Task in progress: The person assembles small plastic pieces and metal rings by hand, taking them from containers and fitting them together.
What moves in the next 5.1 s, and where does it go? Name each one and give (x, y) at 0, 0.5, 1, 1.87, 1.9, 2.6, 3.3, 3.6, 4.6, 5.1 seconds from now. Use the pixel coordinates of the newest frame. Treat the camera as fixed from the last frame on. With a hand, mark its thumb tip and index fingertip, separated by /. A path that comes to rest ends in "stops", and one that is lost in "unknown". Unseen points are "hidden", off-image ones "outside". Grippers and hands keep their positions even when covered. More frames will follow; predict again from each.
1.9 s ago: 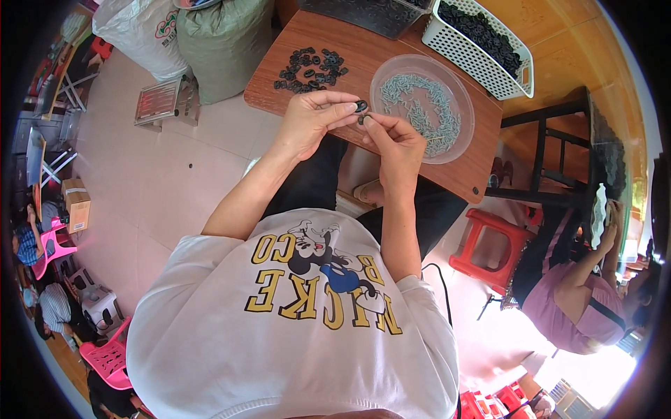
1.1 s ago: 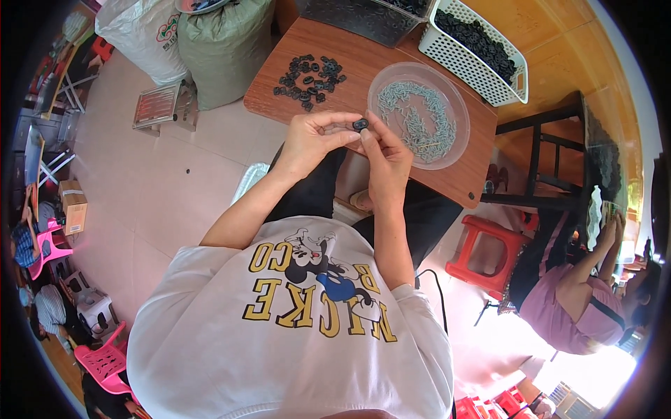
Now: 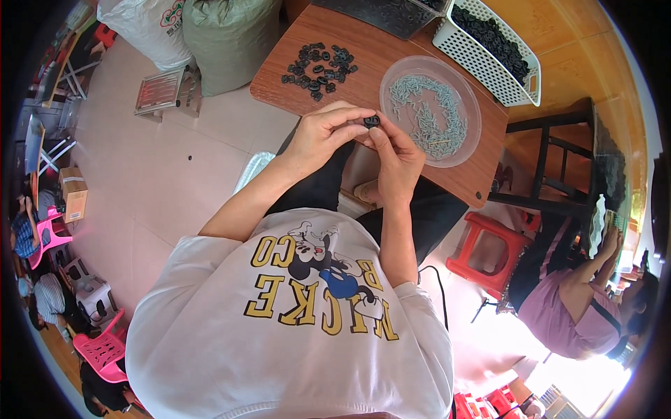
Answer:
small black plastic base: hidden hidden hidden hidden hidden hidden (358, 75) (422, 151) (442, 177) (406, 140)
left hand: (360, 131)/(370, 115) (364, 132)/(372, 115) (364, 132)/(373, 119) (321, 159)/(325, 148) (322, 160)/(326, 148) (323, 160)/(328, 151) (328, 145)/(335, 138) (407, 101)/(414, 94) (438, 107)/(440, 106) (388, 127)/(392, 122)
right hand: (373, 131)/(377, 114) (378, 132)/(382, 117) (377, 131)/(380, 118) (451, 91)/(452, 87) (448, 96)/(450, 91) (342, 79)/(342, 73) (361, 83)/(364, 77) (421, 158)/(420, 151) (444, 181)/(445, 174) (408, 147)/(411, 137)

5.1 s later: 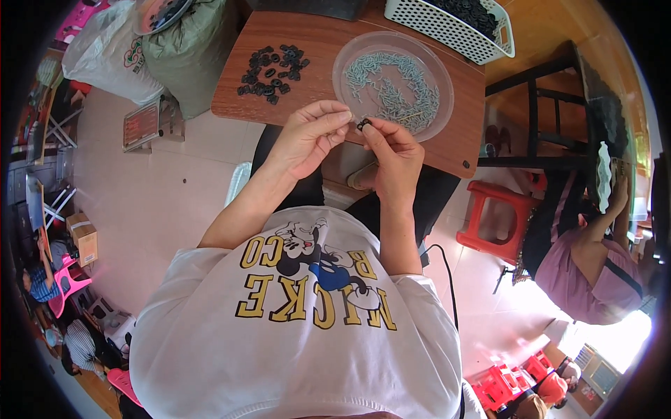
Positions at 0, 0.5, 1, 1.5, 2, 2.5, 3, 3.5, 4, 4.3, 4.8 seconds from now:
small black plastic base: (364, 124) (353, 129) (351, 129) (348, 130) (338, 134) (335, 135) (332, 117) (333, 115) (332, 119) hidden hidden
black oval plastic cap: hidden hidden hidden hidden hidden hidden (282, 67) (324, 103) (332, 111) (331, 115) (329, 120)
left hand: (340, 115)/(344, 109) (339, 122)/(341, 115) (339, 129)/(341, 122) (335, 126)/(337, 117) (327, 133)/(331, 117) (268, 72)/(264, 65) (275, 75)/(277, 67) (310, 107)/(317, 97) (322, 120)/(326, 106) (325, 130)/(329, 110) (319, 132)/(324, 112)
right hand: (367, 130)/(369, 119) (357, 134)/(359, 124) (352, 136)/(355, 129) (352, 137)/(355, 129) (342, 138)/(344, 132) (340, 138)/(342, 132) (338, 120)/(337, 113) (340, 117)/(340, 109) (339, 120)/(342, 102) (338, 125)/(338, 103) (333, 129)/(335, 109)

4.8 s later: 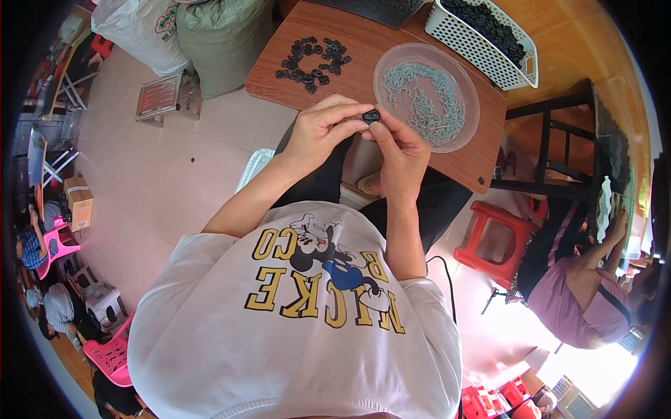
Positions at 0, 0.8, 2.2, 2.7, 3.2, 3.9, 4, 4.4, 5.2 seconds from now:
black oval plastic cap: (371, 116) (448, 67) hidden hidden hidden hidden hidden hidden hidden
small black plastic base: hidden hidden hidden (337, 138) (378, 151) (381, 181) (385, 181) (387, 180) (405, 122)
left hand: (359, 126)/(368, 108) (341, 104)/(341, 72) (317, 107)/(324, 106) (328, 138)/(337, 144) (358, 134)/(362, 127) (433, 91)/(433, 88) (437, 93)/(435, 90) (431, 92)/(430, 90) (381, 108)/(388, 107)
right hand: (374, 126)/(377, 107) (456, 77)/(464, 65) (333, 106)/(334, 100) (345, 147)/(346, 140) (382, 158)/(379, 154) (385, 182)/(380, 177) (389, 182)/(385, 176) (391, 181)/(389, 176) (410, 128)/(409, 117)

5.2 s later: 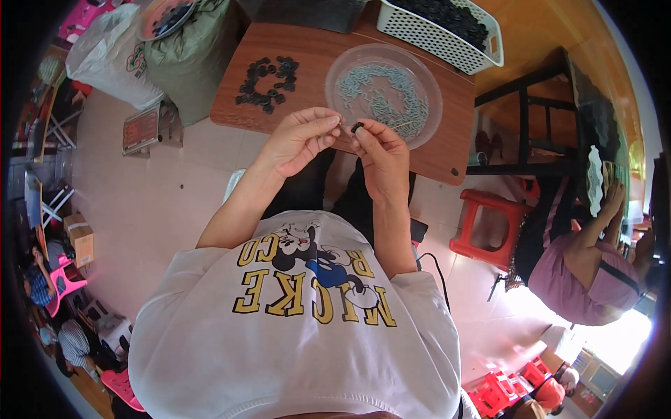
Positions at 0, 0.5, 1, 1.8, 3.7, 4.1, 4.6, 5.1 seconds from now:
small black plastic base: (356, 128) (335, 123) (338, 126) (336, 129) (345, 133) (349, 128) (348, 134) (348, 134)
small metal spring ring: (344, 125) (330, 122) (334, 126) (332, 130) (341, 136) (344, 128) (344, 135) (335, 135)
left hand: (330, 118)/(337, 116) (319, 116)/(321, 107) (326, 123)/(327, 112) (323, 124)/(325, 113) (338, 132)/(342, 131) (336, 123)/(340, 129) (338, 130)/(342, 131) (325, 129)/(331, 129)
right hand: (361, 133)/(360, 123) (340, 127)/(339, 116) (344, 131)/(344, 124) (340, 132)/(341, 126) (351, 136)/(354, 131) stops

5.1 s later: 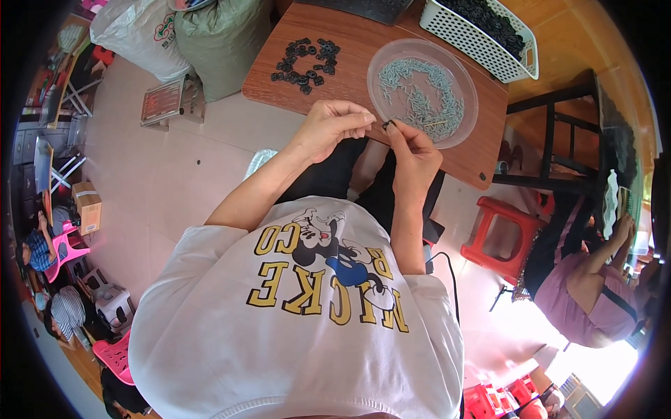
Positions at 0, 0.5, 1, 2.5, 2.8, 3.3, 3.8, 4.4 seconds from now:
small black plastic base: (388, 125) (379, 130) (379, 128) (373, 130) (371, 130) (378, 131) (376, 130) (367, 105)
black oval plastic cap: hidden hidden hidden hidden hidden hidden (310, 50) (350, 93)
left hand: (366, 117)/(371, 118) (368, 122)/(373, 123) (370, 124)/(374, 125) (368, 123)/(370, 125) (364, 121)/(367, 124) (311, 51)/(313, 38) (312, 52)/(316, 40) (339, 91)/(350, 86)
right hand: (394, 129)/(395, 123) (384, 132)/(386, 126) (381, 133)/(384, 127) (378, 133)/(379, 128) (376, 133)/(377, 126) (384, 134)/(384, 127) (382, 132)/(382, 126) (374, 110)/(373, 103)

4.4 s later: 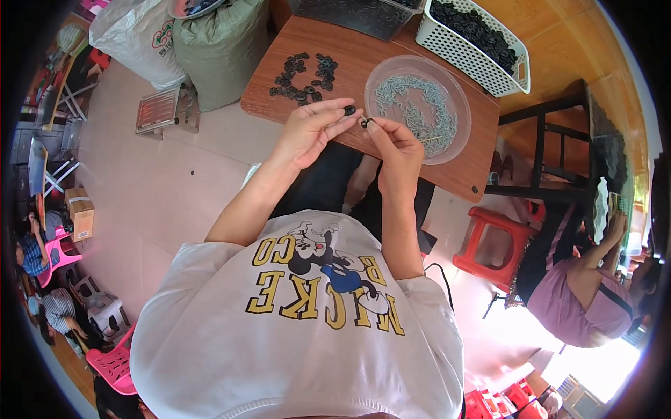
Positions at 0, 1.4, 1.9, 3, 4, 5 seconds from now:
small black plastic base: (366, 123) (367, 136) (366, 137) hidden hidden hidden
black oval plastic cap: (349, 110) (360, 122) (367, 129) (367, 132) (367, 130) hidden
left hand: (339, 108)/(349, 102) (349, 123)/(352, 116) (356, 130)/(360, 123) (359, 145)/(364, 126) (355, 145)/(356, 112) (307, 155)/(313, 147)
right hand: (372, 128)/(372, 120) (372, 138)/(372, 136) (373, 140)/(373, 136) (370, 141)/(373, 123) (377, 137)/(380, 122) (330, 88)/(336, 84)

